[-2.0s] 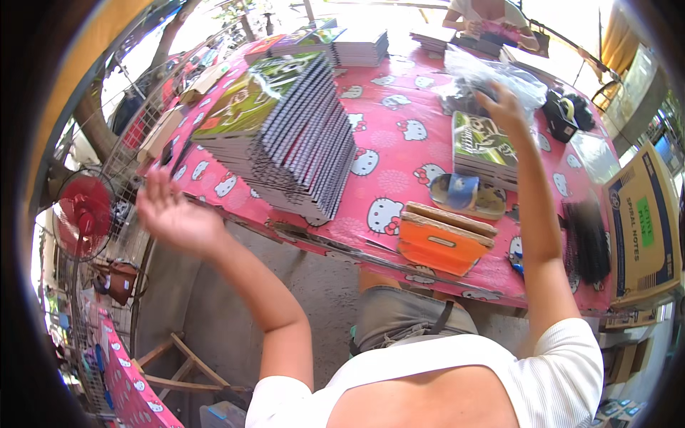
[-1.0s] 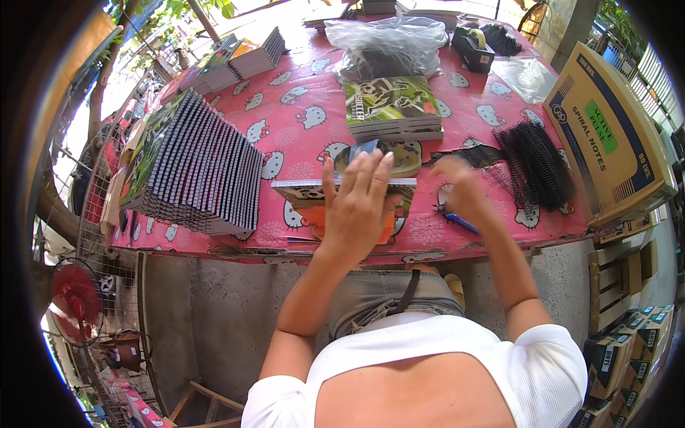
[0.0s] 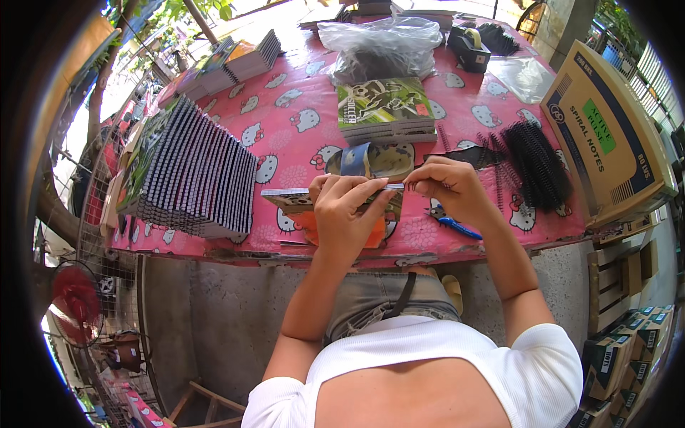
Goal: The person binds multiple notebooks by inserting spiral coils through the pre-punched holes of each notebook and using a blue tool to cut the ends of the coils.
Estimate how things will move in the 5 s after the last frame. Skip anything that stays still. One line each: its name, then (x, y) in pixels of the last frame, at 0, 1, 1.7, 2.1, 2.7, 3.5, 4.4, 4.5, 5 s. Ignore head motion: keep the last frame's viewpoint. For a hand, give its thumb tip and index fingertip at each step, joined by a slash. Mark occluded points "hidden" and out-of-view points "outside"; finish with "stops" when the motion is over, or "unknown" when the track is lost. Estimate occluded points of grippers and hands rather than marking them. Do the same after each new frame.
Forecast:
green soccer notebook: (333, 198) (336, 200) (339, 199) (340, 199) (352, 192) (358, 188) (327, 195) (327, 196) (193, 132)
slide sandal with blue strap: (370, 160) (370, 160) (383, 147) (450, 143) (355, 154) (332, 157) (340, 164) (341, 165) (346, 170)
blue-handled cutting pliers: (454, 223) (454, 223) (454, 223) (454, 223) (454, 223) (454, 223) (389, 252) (386, 256) (435, 209)
black spiral coil: (441, 189) (440, 192) (431, 193) (422, 188) (389, 182) (354, 182) (367, 201) (367, 202) (234, 155)
left hand: (389, 194)/(382, 181) (386, 198)/(380, 185) (378, 201)/(359, 187) (378, 197)/(351, 183) (334, 196)/(307, 185) (291, 198)/(276, 179) (360, 241)/(352, 239) (360, 239)/(354, 237) (109, 170)/(100, 199)
right hand: (415, 190)/(411, 181) (405, 193)/(402, 176) (403, 171)/(399, 144) (425, 172)/(403, 144) (384, 156)/(359, 133) (367, 161)/(359, 142) (396, 267)/(397, 232) (395, 267)/(395, 232) (440, 213)/(444, 193)

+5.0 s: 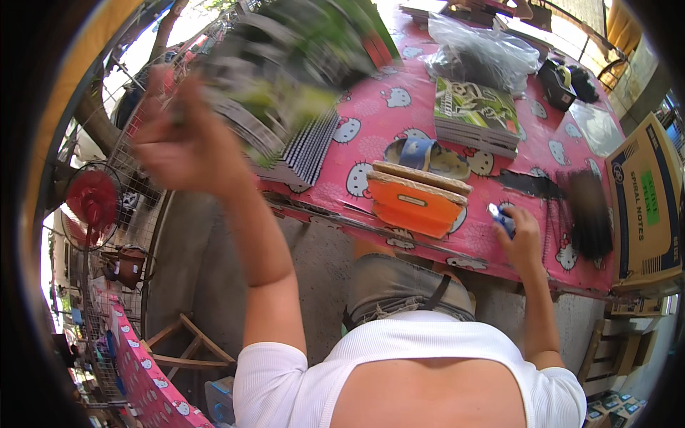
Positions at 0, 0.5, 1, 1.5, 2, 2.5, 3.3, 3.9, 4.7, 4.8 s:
green soccer notebook: (289, 70) (224, 76) stops
green soccer notebook: (476, 107) (476, 107) (483, 102) (415, 179) (433, 180) (419, 180) (417, 184) (415, 189) (422, 184) (418, 180)
slide sandal with blue strap: (426, 159) (426, 159) (426, 159) (426, 159) (426, 159) (426, 159) (426, 159) (421, 155) (522, 148) (483, 158)
black spiral coil: (321, 107) (250, 72) hidden hidden hidden hidden hidden hidden hidden hidden
black spiral coil: hidden hidden hidden hidden (544, 221) (521, 199) (509, 202) (494, 208) (505, 205) (490, 194)
left hand: (196, 68)/(169, 98) (172, 96)/(167, 108) (294, 99)/(228, 82) (388, 177)/(351, 130) (440, 182)/(399, 125) (472, 191)/(462, 177) (457, 195)/(454, 180) (459, 204)/(458, 184) (461, 195)/(442, 166) (452, 188)/(434, 159)
right hand: (497, 226)/(506, 208) (515, 101)/(523, 106) (514, 135)/(526, 132) (450, 230)/(463, 191) (540, 173)/(541, 164) (498, 190)/(499, 177) (486, 200)/(493, 183) (448, 172)/(444, 154) (498, 180)/(491, 147) (482, 174)/(477, 143)

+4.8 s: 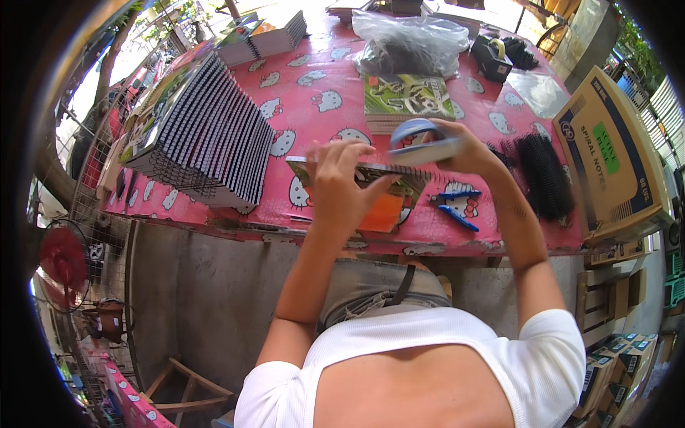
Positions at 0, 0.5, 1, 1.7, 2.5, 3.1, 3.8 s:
green soccer notebook: (359, 177) (363, 177) (364, 177) (367, 175) (378, 172) (363, 174) (363, 170)
slide sandal with blue strap: (424, 143) (384, 132) (388, 108) (360, 153) stops
black spiral coil: (433, 178) (413, 167) (391, 165) (371, 160) (393, 160) (367, 164) (371, 162)
left hand: (394, 179)/(371, 153) (356, 177)/(333, 160) (333, 171)/(293, 144) (331, 167)/(324, 162) (341, 168)/(334, 168) (339, 171)/(333, 167) (321, 171)/(314, 156)
right hand: (425, 159)/(416, 130) (409, 162)/(387, 130) (385, 147)/(356, 119) (365, 143)/(387, 78) (352, 231)/(381, 148) (350, 196)/(363, 161) (335, 193)/(345, 165)

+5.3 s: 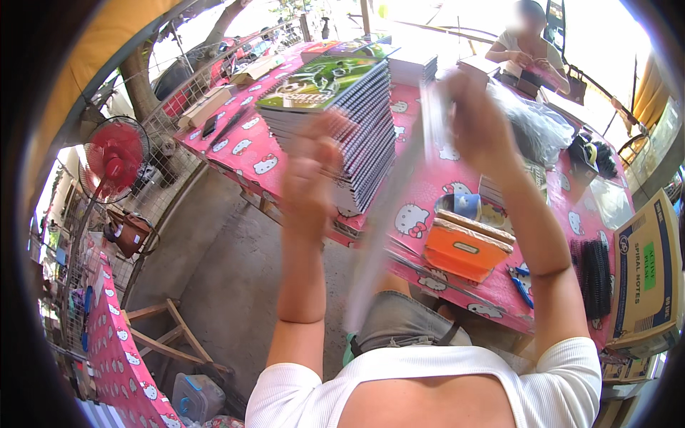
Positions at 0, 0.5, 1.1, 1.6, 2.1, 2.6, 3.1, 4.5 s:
green soccer notebook: (401, 177) (328, 74) stops
green soccer notebook: (522, 176) (522, 176) (522, 176) (533, 179) (529, 180) (546, 169) (527, 178) (521, 171)
stack of unbound green notebooks: (512, 193) (512, 193) (512, 193) (512, 193) (539, 179) (562, 158) (539, 168) (521, 175)
left hand: (354, 149)/(360, 137) (249, 71)/(267, 87) (449, 171)/(438, 143) (485, 146)/(465, 141) (502, 168)/(499, 178) (513, 163)/(507, 139) (503, 171)/(495, 141) (526, 194)/(524, 197)
right hand: (412, 130)/(415, 97) (376, 49)/(378, 48) (549, 199)/(560, 198) (542, 195)/(553, 195) (532, 179)/(529, 196) (541, 192)/(550, 175) (519, 196)/(536, 181) (510, 169)/(517, 167)

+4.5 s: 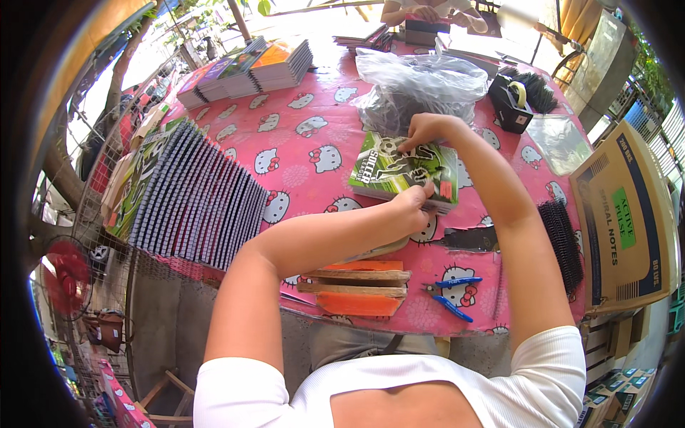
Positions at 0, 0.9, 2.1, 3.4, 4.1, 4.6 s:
green soccer notebook: (405, 167) (407, 206) (332, 377) (351, 271) stops
black spiral coil: hidden hidden (503, 276) (464, 268) (458, 277) (444, 289)
left hand: (431, 179)/(431, 182) (346, 207)/(339, 182) unknown
right hand: (404, 154)/(416, 145) (466, 210)/(474, 193) (515, 252)/(520, 246) (448, 278)/(450, 264) (439, 279)/(435, 263) (416, 291)/(423, 277)

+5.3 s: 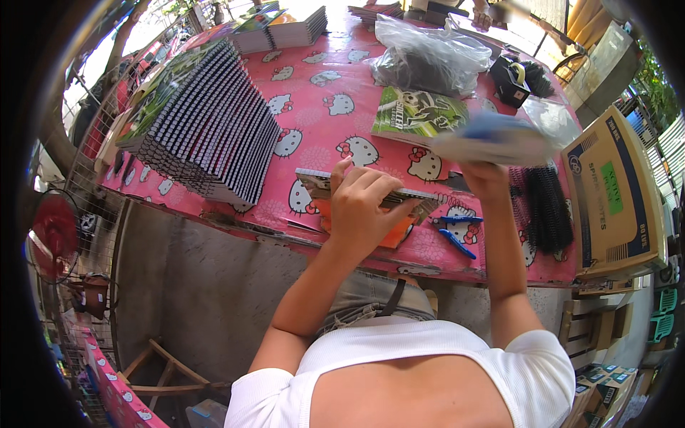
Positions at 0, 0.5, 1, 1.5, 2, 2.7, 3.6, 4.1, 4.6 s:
green soccer notebook: (369, 193) (373, 195) (380, 189) (375, 187) (367, 181) (352, 189) (128, 81) (167, 87) (159, 90)
green soccer notebook: (422, 113) (422, 113) (422, 113) (422, 113) (422, 113) (422, 113) (422, 113) (422, 113) (427, 126)
slide sandal with blue strap: (495, 141) (483, 165) (393, 149) (358, 138) (375, 167) stops
blue-handled cutting pliers: (455, 232) (455, 232) (455, 232) (455, 232) (449, 239) (417, 251) (435, 239) (445, 242) (445, 242)
black spiral coil: (460, 203) (450, 205) (415, 184) (391, 175) (378, 170) (400, 199) (242, 103) (196, 80) hidden
left hand: (411, 201)/(398, 188) (397, 196)/(380, 180) (369, 186)/(346, 166) (331, 176)/(311, 157) (319, 160)/(304, 146) (383, 234)/(383, 224) (56, 147)/(55, 164) (120, 116)/(121, 116) (233, 127)/(211, 110)
right hand: (445, 168)/(440, 145) (447, 183)/(438, 161) (416, 174)/(396, 143) (382, 147)/(366, 118) (439, 210)/(446, 175) (418, 269)/(425, 231) (444, 249)/(448, 224) (479, 119)/(484, 120) (478, 147)/(484, 148)

